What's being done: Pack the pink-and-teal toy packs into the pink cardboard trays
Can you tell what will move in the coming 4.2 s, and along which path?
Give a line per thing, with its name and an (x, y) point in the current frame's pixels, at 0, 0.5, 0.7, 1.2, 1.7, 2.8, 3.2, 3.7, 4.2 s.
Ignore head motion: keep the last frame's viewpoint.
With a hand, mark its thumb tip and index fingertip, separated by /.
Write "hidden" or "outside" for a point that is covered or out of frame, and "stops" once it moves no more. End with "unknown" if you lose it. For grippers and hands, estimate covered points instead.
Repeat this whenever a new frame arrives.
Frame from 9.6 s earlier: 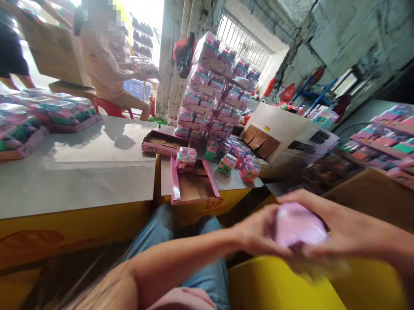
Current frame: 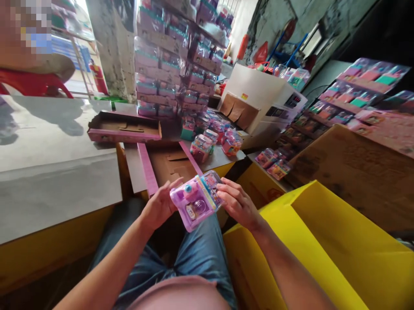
pink cardboard tray: (168, 164) (168, 164) (168, 164) (166, 178) (158, 177) (157, 181) (157, 177) stops
purple-and-teal toy pack: (197, 200) (194, 189) (191, 180) (161, 153) (149, 147) stops
left hand: (173, 184)/(184, 181) (177, 187)/(184, 181) (170, 177)/(177, 169) (138, 165)/(138, 162) (139, 160)/(129, 146) (134, 164)/(134, 158) (142, 159)/(126, 143) (157, 147)/(159, 136) (158, 147)/(159, 136)
right hand: (224, 201)/(218, 196) (218, 189)/(219, 173) (202, 186)/(198, 170) (165, 162)/(169, 147) (151, 157)/(156, 143) unknown

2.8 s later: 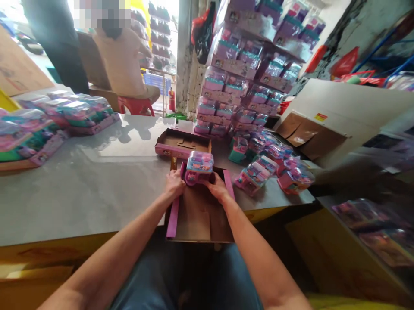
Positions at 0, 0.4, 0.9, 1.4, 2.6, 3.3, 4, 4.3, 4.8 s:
purple toy pack with clear lid: (252, 177) (252, 177) (252, 177) (249, 173) (226, 170) (221, 172) (221, 170) stops
left hand: (181, 182)/(182, 175) (189, 180)/(180, 161) (205, 170)/(210, 158) stops

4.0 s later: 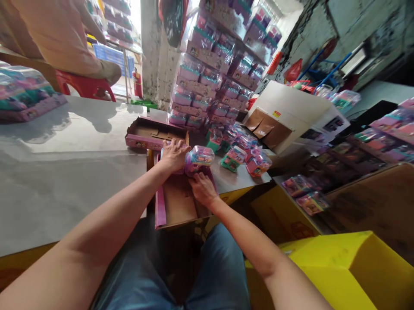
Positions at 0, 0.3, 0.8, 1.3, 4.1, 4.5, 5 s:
pink toy pack with clear lid: hidden hidden hidden hidden (249, 181) (223, 204) (231, 233)
right hand: (191, 183)/(188, 180) (188, 177)/(189, 174) (189, 178)/(185, 168) (191, 182)/(186, 177) (254, 178)/(271, 172) (240, 212)/(245, 183) (252, 248)/(242, 210)

